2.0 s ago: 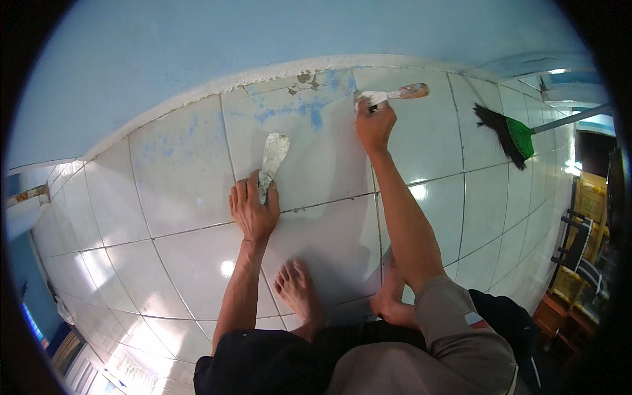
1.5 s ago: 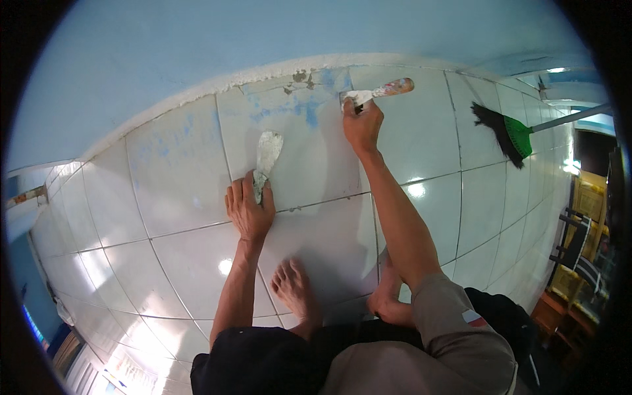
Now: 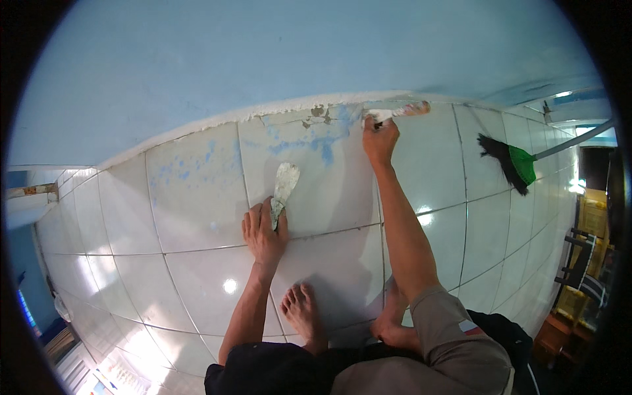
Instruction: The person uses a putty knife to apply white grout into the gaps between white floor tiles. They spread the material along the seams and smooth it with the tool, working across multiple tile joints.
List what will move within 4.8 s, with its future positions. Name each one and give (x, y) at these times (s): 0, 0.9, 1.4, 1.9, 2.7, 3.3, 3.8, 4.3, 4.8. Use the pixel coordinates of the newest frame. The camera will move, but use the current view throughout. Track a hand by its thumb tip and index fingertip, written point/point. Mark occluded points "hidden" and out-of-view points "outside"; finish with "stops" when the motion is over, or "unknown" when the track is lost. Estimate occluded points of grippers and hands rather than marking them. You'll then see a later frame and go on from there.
putty knife with orange-brown wooden handle: (397, 113) (386, 106) (384, 107) (378, 102) (378, 102) (384, 107) (365, 100) (378, 102) (384, 103)
right hand: (366, 118)/(368, 121) (360, 112)/(365, 115) (357, 114)/(362, 118) (352, 112)/(358, 118) (348, 109)/(354, 115) (352, 109)/(358, 118) (336, 111)/(347, 118) (352, 113)/(359, 119) (353, 110)/(359, 114)

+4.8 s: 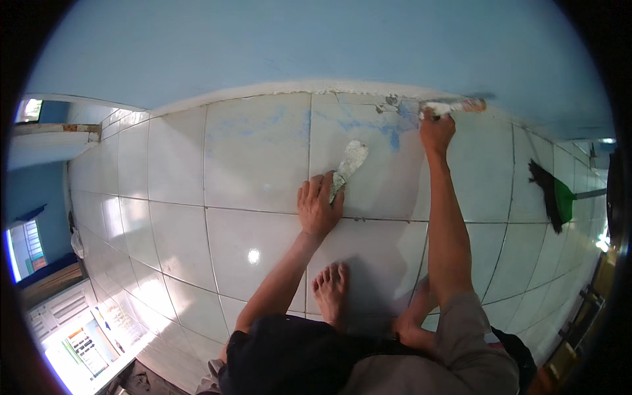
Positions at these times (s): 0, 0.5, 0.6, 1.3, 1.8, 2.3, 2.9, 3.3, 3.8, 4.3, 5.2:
putty knife with orange-brown wooden handle: (453, 107) (440, 101) (454, 111) (447, 108) (456, 114) (448, 109) (454, 115) (448, 106) (463, 110) (462, 109) (459, 113)
right hand: (424, 106)/(427, 112) (415, 106)/(421, 112) (420, 107)/(426, 111) (415, 104)/(421, 112) (423, 106)/(425, 111) (421, 108)/(425, 113) (423, 107)/(424, 116) (417, 110)/(420, 117) (433, 106)/(435, 111) (432, 110)/(436, 113) (431, 118)/(434, 118)

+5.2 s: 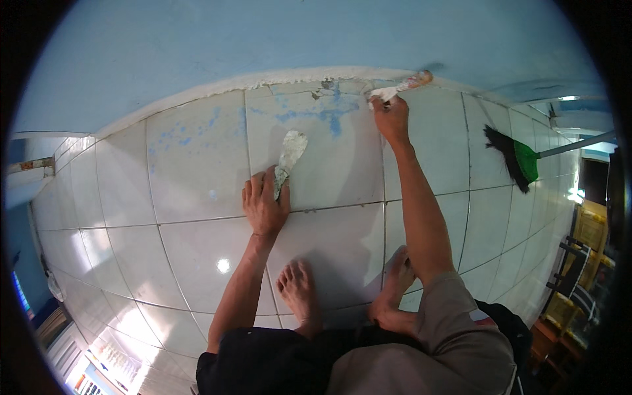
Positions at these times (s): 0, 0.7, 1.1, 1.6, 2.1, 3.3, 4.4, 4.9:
putty knife with orange-brown wooden handle: (401, 88) (386, 80) (384, 77) (369, 82) (402, 80) (391, 99) (394, 101) (384, 99)
right hand: (372, 98)/(375, 97) (366, 94)/(367, 93) (361, 91)/(364, 92) (358, 88)/(360, 83) (372, 89)/(372, 87) (364, 89)/(361, 95) (361, 90)/(359, 93) (356, 90)/(357, 95)

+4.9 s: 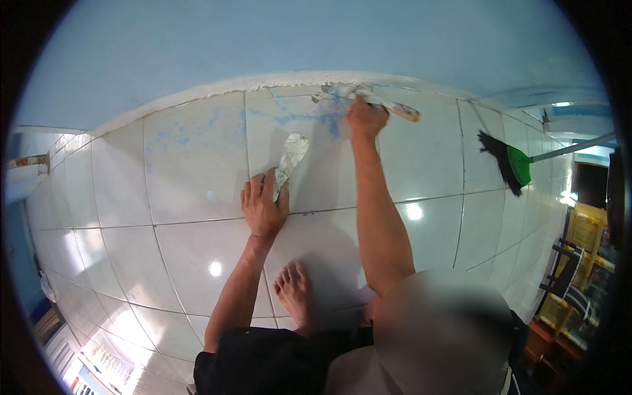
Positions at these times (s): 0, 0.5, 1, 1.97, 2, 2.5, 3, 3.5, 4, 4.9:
putty knife with orange-brown wooden handle: (386, 105) (406, 106) (406, 102) (396, 108) (398, 106) (390, 91) (387, 89) (387, 87) (387, 91) (393, 93)
right hand: (359, 95)/(360, 100) (374, 106)/(377, 110) (372, 108)/(373, 111) (366, 110)/(364, 116) (367, 108)/(366, 115) (359, 101)/(361, 107) (357, 95)/(358, 101) (354, 101)/(354, 104) (357, 101)/(358, 105) (360, 108)/(359, 108)

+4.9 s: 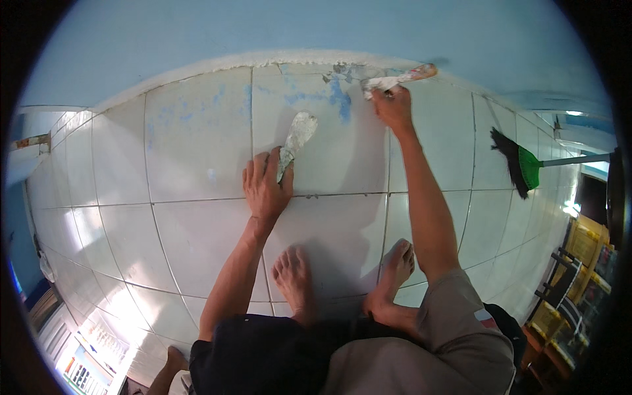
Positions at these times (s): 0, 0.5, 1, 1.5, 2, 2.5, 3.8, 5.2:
putty knife with orange-brown wooden handle: (401, 78) (372, 72) (402, 84) (407, 115) (375, 99) (349, 89) (376, 75) (362, 72)
right hand: (365, 91)/(365, 91) (357, 92)/(359, 97) (371, 102)/(373, 101) (374, 117)/(375, 117) (346, 104)/(346, 106) (328, 99)/(329, 104) (342, 82)/(345, 89) (338, 88)/(342, 92)

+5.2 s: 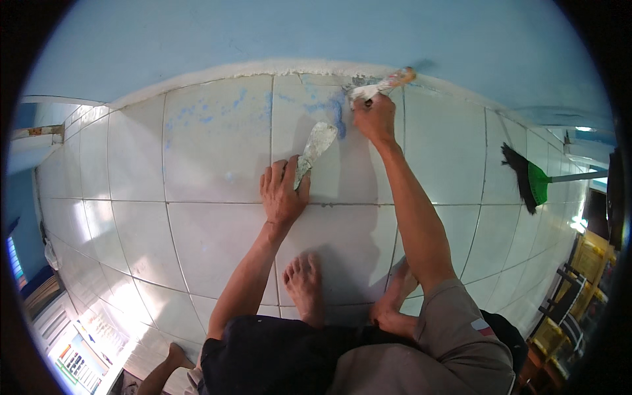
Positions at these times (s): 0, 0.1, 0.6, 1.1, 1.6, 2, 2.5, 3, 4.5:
putty knife with orange-brown wooden handle: (383, 85) (397, 86) (381, 87) (378, 83) (384, 84) (398, 95) (390, 108) (393, 101) (409, 129)
putty knife coated in white grout: (313, 152) (317, 152) (316, 152) (316, 152) (310, 152) (310, 149) stops
right hand: (359, 99)/(362, 103) (361, 99)/(363, 104) (355, 97)/(357, 102) (352, 94)/(354, 96) (348, 86)/(351, 95) (374, 101)/(373, 102) (358, 114)/(359, 119) (358, 106)/(358, 112) (378, 132)/(377, 134)

